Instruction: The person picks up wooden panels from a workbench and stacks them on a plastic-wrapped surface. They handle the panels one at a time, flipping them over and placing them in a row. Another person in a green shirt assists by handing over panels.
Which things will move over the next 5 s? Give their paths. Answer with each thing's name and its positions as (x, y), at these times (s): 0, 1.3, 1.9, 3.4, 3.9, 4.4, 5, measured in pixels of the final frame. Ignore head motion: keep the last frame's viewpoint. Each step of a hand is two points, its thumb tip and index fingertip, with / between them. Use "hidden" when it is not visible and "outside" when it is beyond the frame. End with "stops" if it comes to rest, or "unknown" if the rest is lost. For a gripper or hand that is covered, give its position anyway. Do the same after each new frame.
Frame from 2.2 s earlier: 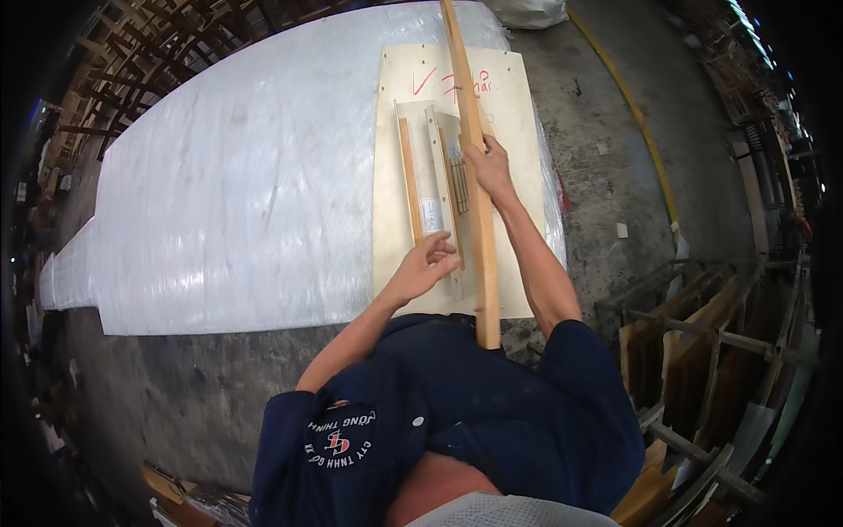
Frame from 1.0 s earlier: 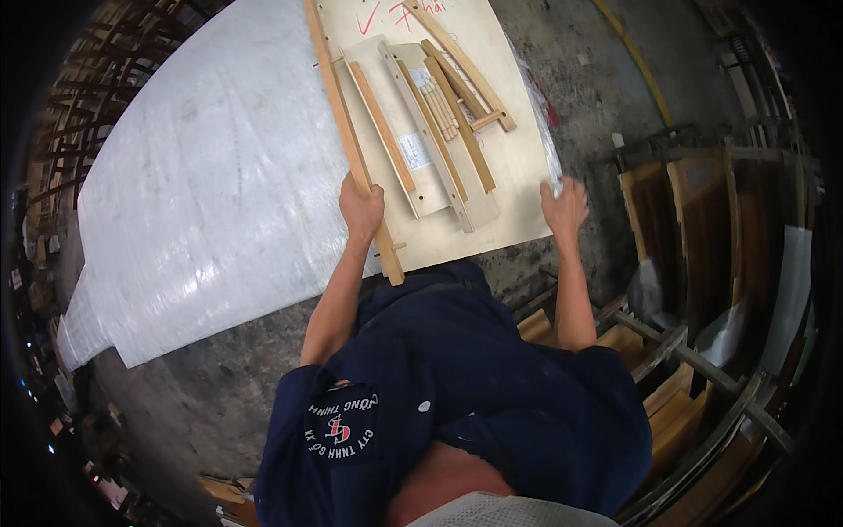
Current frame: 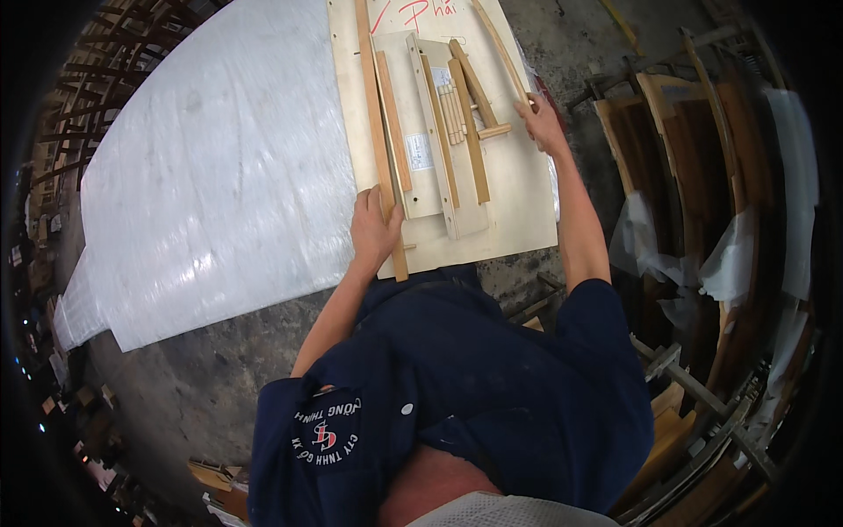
long wooden rail: (377, 125) (441, 327) (456, 393) (458, 438) (459, 437) (450, 432) (444, 446)
short wooden slat with holes: (506, 59) (524, 335) (527, 434) (505, 483) (579, 457) (590, 440) (605, 480)
bundle of small wooden parts: (441, 136) (463, 232) (474, 273) (474, 319) (472, 309) (435, 312) (413, 318)
plywood panel with handwriting: (445, 125) (445, 125) (445, 125) (445, 125) (445, 125) (526, 379) (546, 426)
left hand: (400, 207)/(382, 190) (464, 362)/(443, 347) (471, 414)/(451, 403) (472, 453)/(465, 434) (476, 453)/(466, 433) (459, 454)/(451, 436) (439, 467)/(437, 453)
right hand: (518, 106)/(524, 100) (497, 351)/(511, 340) (512, 424)/(527, 409) (504, 468)/(513, 453) (574, 439)/(583, 432) (571, 425)/(594, 413) (568, 471)/(581, 468)

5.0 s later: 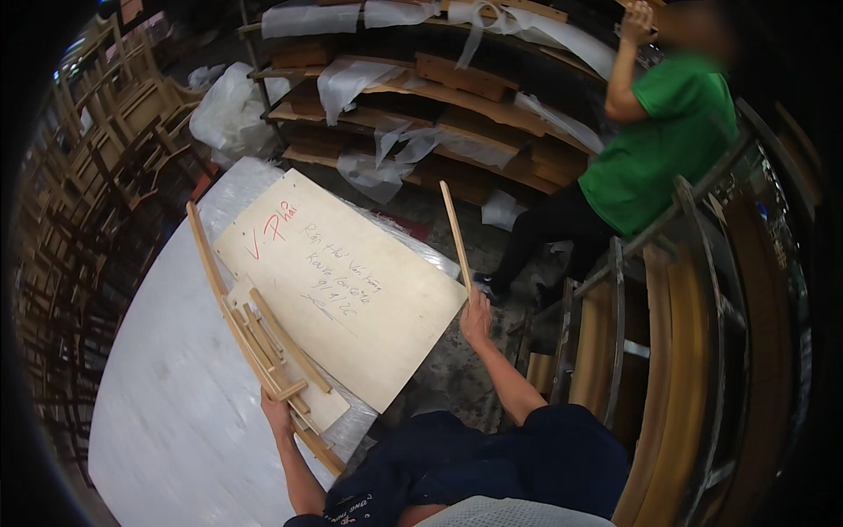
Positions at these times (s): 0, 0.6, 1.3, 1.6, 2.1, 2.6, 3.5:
long wooden rail: (248, 345) (243, 377) (235, 371) (234, 368) (235, 376) (236, 369) (234, 381)
short wooden slat with holes: (458, 244) (392, 306) (461, 298) (492, 309) (486, 315) (535, 267) (511, 274)
bundle of small wooden parts: (283, 356) (281, 373) (283, 371) (284, 371) (277, 378) (290, 358) (289, 382)
plywood panel with handwriting: (340, 283) (335, 291) (334, 290) (349, 288) (351, 289) (359, 274) (354, 279)
left hand: (286, 385)/(277, 376) (286, 405)/(273, 397) (283, 404)/(268, 395) (283, 404)/(268, 396) (284, 405)/(269, 397) (287, 398)/(272, 390) (274, 422)/(253, 419)
right hand: (472, 304)/(475, 285) (415, 357)/(423, 361) (433, 339)/(436, 338) (461, 329)/(465, 330) (456, 332)/(455, 333) (499, 279)/(499, 284) (488, 285)/(486, 294)

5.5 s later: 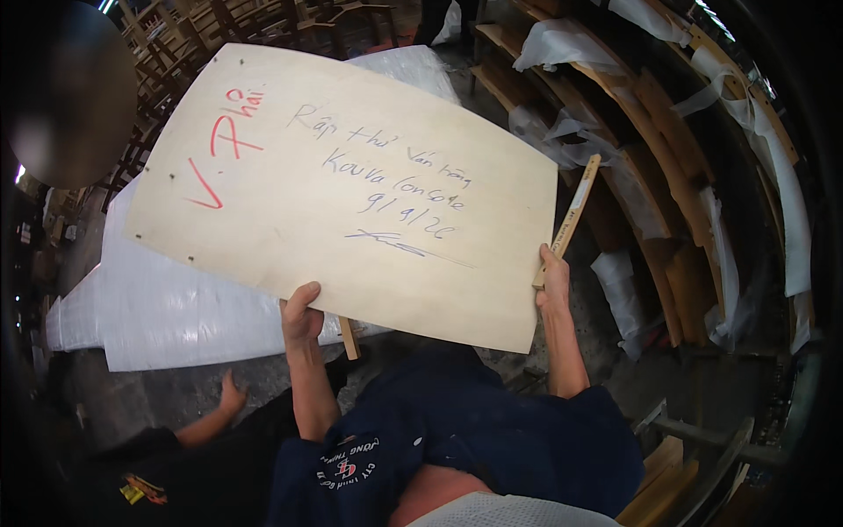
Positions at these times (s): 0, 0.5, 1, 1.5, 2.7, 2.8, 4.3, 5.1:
short wooden slat with holes: (570, 220) (567, 192) (552, 121) (529, 93) (454, 49) (457, 46) (251, 37) (261, 213)
plywood panel with handwriting: (356, 191) (372, 200) (386, 179) (380, 197) (363, 177) (365, 174) (282, 172) (272, 190)
left hand: (312, 283)/(306, 248) (305, 295)/(292, 263) (362, 282)/(346, 257) (407, 241)/(382, 227) (278, 277)/(281, 292) (282, 270)/(286, 284) (278, 265)/(286, 278) (296, 294)/(306, 298)
right hand: (544, 242)/(534, 242) (547, 219)/(537, 223) (550, 159)/(543, 165) (529, 123)/(526, 132) (452, 76)/(462, 87) (456, 71)/(465, 82) (264, 80)/(273, 80) (302, 213)/(318, 203)

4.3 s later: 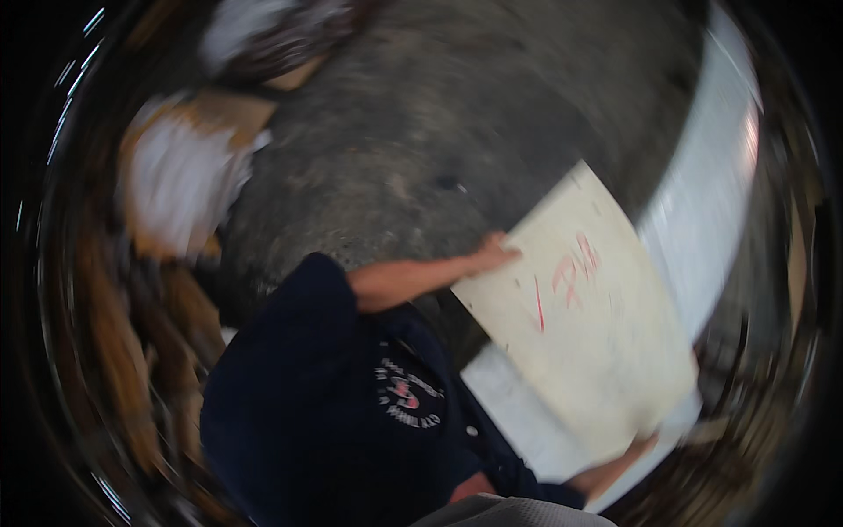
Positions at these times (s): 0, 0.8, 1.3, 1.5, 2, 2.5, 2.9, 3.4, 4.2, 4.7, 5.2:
short wooden slat with holes: (692, 435) (571, 291) (571, 291) (571, 291) (582, 312) (586, 317) (585, 316) (581, 302) stops
plywood panel with handwriting: (593, 323) (579, 315) (586, 331) (584, 342) stops
left hand: (518, 257)/(510, 245) (477, 250)/(473, 247) (574, 222)/(587, 211) (564, 234)/(583, 222) (556, 321)/(586, 307) (573, 318)/(590, 313) (571, 334)/(591, 320) (544, 304)/(562, 312) (330, 351)/(333, 351) (356, 406)/(365, 407) (346, 297)/(357, 293)
right hand: (658, 400)/(651, 402) (518, 327)/(515, 338) (482, 335)/(478, 327) (454, 340)/(447, 346) (349, 260)/(345, 261) (325, 250)/(325, 247) (318, 215)/(319, 213) (324, 268)/(331, 270) (301, 298)/(305, 290) (281, 336)/(285, 329) (292, 362)/(295, 355)

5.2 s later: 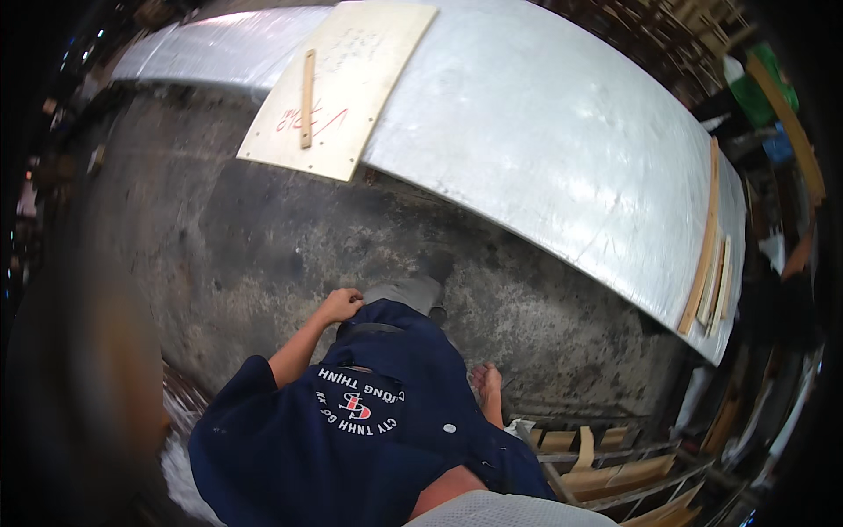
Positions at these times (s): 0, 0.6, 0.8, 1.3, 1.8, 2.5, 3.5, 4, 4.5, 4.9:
plywood panel with handwriting: (332, 82) (333, 84) (344, 88) (353, 91) (335, 89) stops
yellow wooden tabletop with grooved side: hidden hidden (639, 99) (639, 99) (639, 99) (658, 153) (637, 131) (614, 107) (628, 101) (571, 77)
left hand: (359, 301)/(357, 293) (289, 174)/(287, 167) (276, 138)/(275, 133) (276, 120)/(271, 117) (294, 112)/(286, 108) (441, 233)/(440, 226) (415, 294)/(415, 290) (450, 278)/(449, 276) (524, 252)/(512, 259) (483, 217)/(501, 230)
right hand: (485, 361)/(481, 363) (409, 228)/(406, 231) (367, 223)/(366, 227) (362, 177)/(365, 184) (537, 263)/(528, 262) (657, 301)/(645, 303) (593, 266)/(579, 264) (608, 270)/(598, 274) (668, 288)/(654, 269) (665, 251)/(655, 237)

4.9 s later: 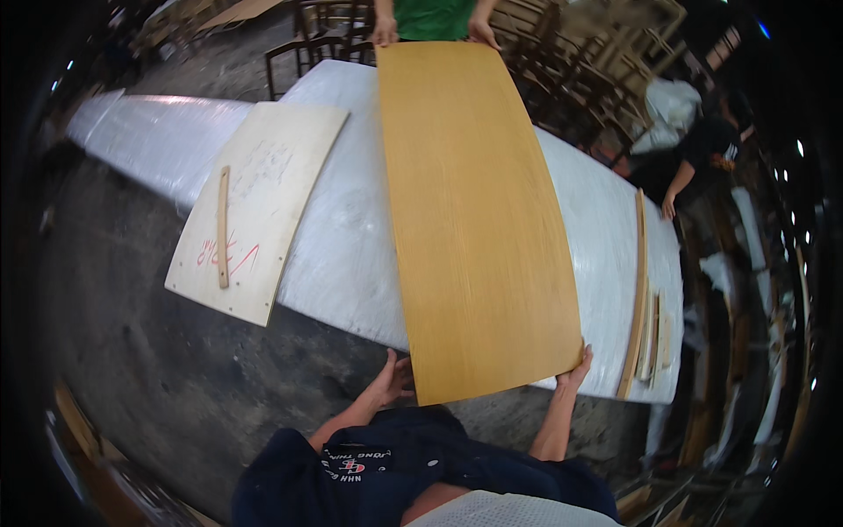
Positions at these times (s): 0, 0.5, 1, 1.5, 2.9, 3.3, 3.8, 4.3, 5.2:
yellow wooden tabletop with grooved side: (474, 217) (259, 211) (121, 178) (80, 164) (64, 127) (64, 114) (62, 115) (57, 120) (54, 123)
left hand: (397, 352)/(418, 357) (218, 296)/(245, 303) (116, 234)/(127, 237) (86, 204)/(92, 206) (73, 140)/(75, 142) (72, 136)/(74, 138) (68, 137)/(70, 138) (58, 138)/(60, 139) (53, 133)/(56, 135)
right hand: (587, 349)/(576, 338) (445, 334)/(437, 310) (188, 248)/(198, 237) (106, 231)/(116, 224) (63, 160)/(67, 157) (63, 150)/(66, 150) (63, 149)/(65, 149) (63, 156)/(65, 155) (55, 144)/(59, 142)

